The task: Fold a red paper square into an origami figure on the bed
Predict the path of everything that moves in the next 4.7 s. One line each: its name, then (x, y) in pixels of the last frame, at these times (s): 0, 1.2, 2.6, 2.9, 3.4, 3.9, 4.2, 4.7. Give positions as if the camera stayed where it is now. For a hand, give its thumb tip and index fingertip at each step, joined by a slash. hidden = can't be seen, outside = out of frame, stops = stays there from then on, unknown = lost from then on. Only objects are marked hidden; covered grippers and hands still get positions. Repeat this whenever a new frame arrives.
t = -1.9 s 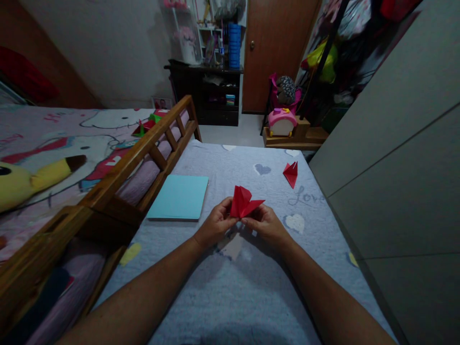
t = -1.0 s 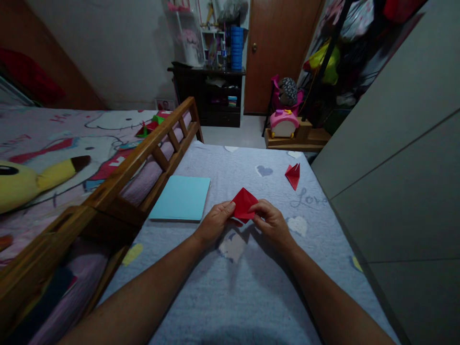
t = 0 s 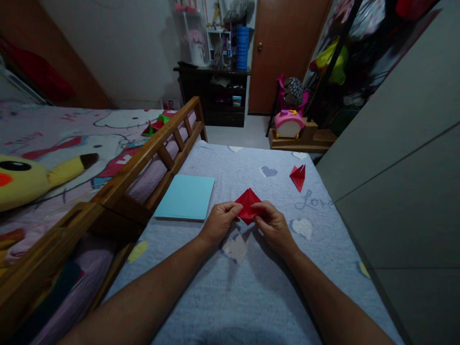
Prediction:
red origami paper, partly folded: (247, 205) (245, 213) (254, 229) (255, 230) (254, 231) (253, 233) stops
left hand: (245, 205)/(245, 215) (242, 204)/(239, 195) (256, 218)/(252, 228) (255, 221)/(253, 228) (254, 216)/(248, 230) (256, 218)/(253, 229) stops

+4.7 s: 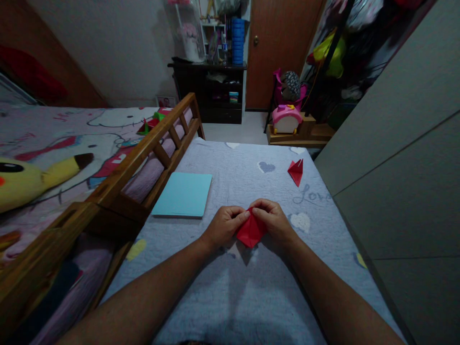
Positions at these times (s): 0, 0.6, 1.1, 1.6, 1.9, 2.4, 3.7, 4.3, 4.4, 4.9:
red origami paper, partly folded: (252, 230) (251, 231) (252, 230) (253, 226) (251, 225) (253, 218) (255, 220) (255, 224) (256, 224) (254, 217)
left hand: (252, 213)/(250, 225) (252, 213)/(249, 226) (253, 215)/(249, 227) (255, 222)/(251, 227) (254, 219)/(248, 225) (253, 217)/(246, 223) (251, 221)/(245, 225) (250, 225)/(244, 229) (250, 225)/(244, 228) (250, 219)/(244, 223)

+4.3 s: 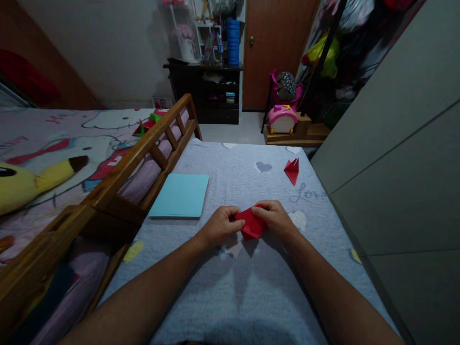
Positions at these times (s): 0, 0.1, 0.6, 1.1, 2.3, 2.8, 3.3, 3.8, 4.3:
red origami paper, partly folded: (252, 223) (252, 223) (250, 216) (256, 210) (253, 211) (247, 207) (247, 207) (248, 212) (249, 214)
left hand: (246, 224)/(241, 228) (246, 224)/(241, 227) (246, 218)/(241, 222) (244, 223)/(248, 216) (247, 218)/(241, 198) (244, 209)/(237, 213) (247, 211)/(248, 213) (251, 219)/(252, 215) (250, 221)/(252, 220)
right hand: (250, 210)/(254, 217) (252, 208)/(254, 214) (245, 218)/(247, 218) (250, 210)/(249, 210) (249, 210)/(248, 210) (251, 206)/(247, 207) (245, 212)/(246, 213) (247, 210)/(247, 210) (253, 205)/(255, 210)

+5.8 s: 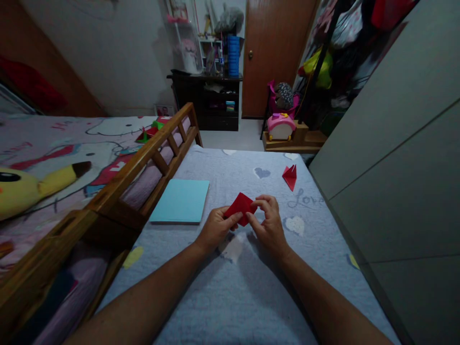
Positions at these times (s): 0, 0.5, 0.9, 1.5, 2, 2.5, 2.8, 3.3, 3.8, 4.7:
red origami paper, partly folded: (241, 209) (240, 210) (240, 214) (240, 219) (238, 210) (239, 207) (237, 206) (240, 207) stops
left hand: (244, 213)/(243, 220) (246, 216)/(247, 219) (245, 216)/(248, 219) (246, 220)/(248, 221) (242, 213)/(241, 211) (242, 212)/(238, 216) (240, 210)/(234, 217) (244, 213)/(240, 215) (244, 215)/(244, 213) (243, 216)/(238, 199)
right hand: (250, 212)/(251, 209) (249, 213)/(244, 208) (249, 213)/(243, 211) (249, 214)/(244, 215) (245, 215)/(249, 205) (248, 211)/(250, 210) (257, 204)/(257, 207) (252, 210)/(254, 203) (252, 211)/(250, 201) (248, 213)/(246, 212)

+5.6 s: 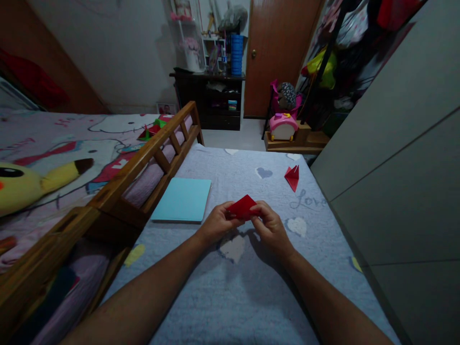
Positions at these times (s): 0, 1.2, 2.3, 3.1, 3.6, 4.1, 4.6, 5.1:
left hand: (247, 222)/(246, 210) (242, 214)/(246, 210) (241, 213)/(246, 211) (242, 214)/(246, 211) (241, 212)/(244, 210) (242, 214)/(245, 212) stops
right hand: (253, 217)/(249, 216) (257, 211)/(250, 209) (257, 208)/(263, 199) (259, 209)/(257, 206) (257, 210)/(258, 202) (255, 213)/(253, 207) (253, 215)/(249, 213) (251, 217)/(244, 212)

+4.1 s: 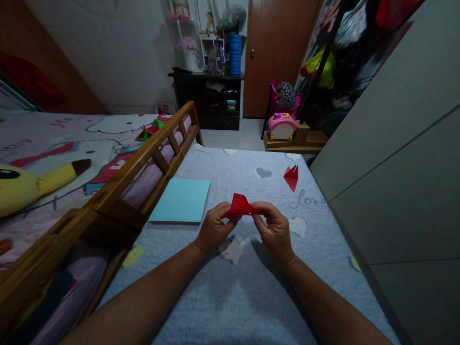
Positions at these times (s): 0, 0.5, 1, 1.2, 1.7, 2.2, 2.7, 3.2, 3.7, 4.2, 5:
left hand: (241, 215)/(243, 212) (243, 214)/(239, 206) (243, 217)/(241, 212) (243, 217)/(241, 212) (243, 217)/(239, 218) (244, 218)/(241, 217) (247, 221)/(244, 211) (242, 218)/(233, 201) (241, 216)/(236, 205) (240, 216)/(240, 214) (239, 219)/(240, 218)
right hand: (254, 214)/(251, 208) (252, 216)/(247, 214) (250, 217)/(242, 213) (249, 218)/(241, 212) (250, 224)/(239, 216) (252, 226)/(241, 219) (253, 208)/(250, 210) (253, 212)/(246, 206) stops

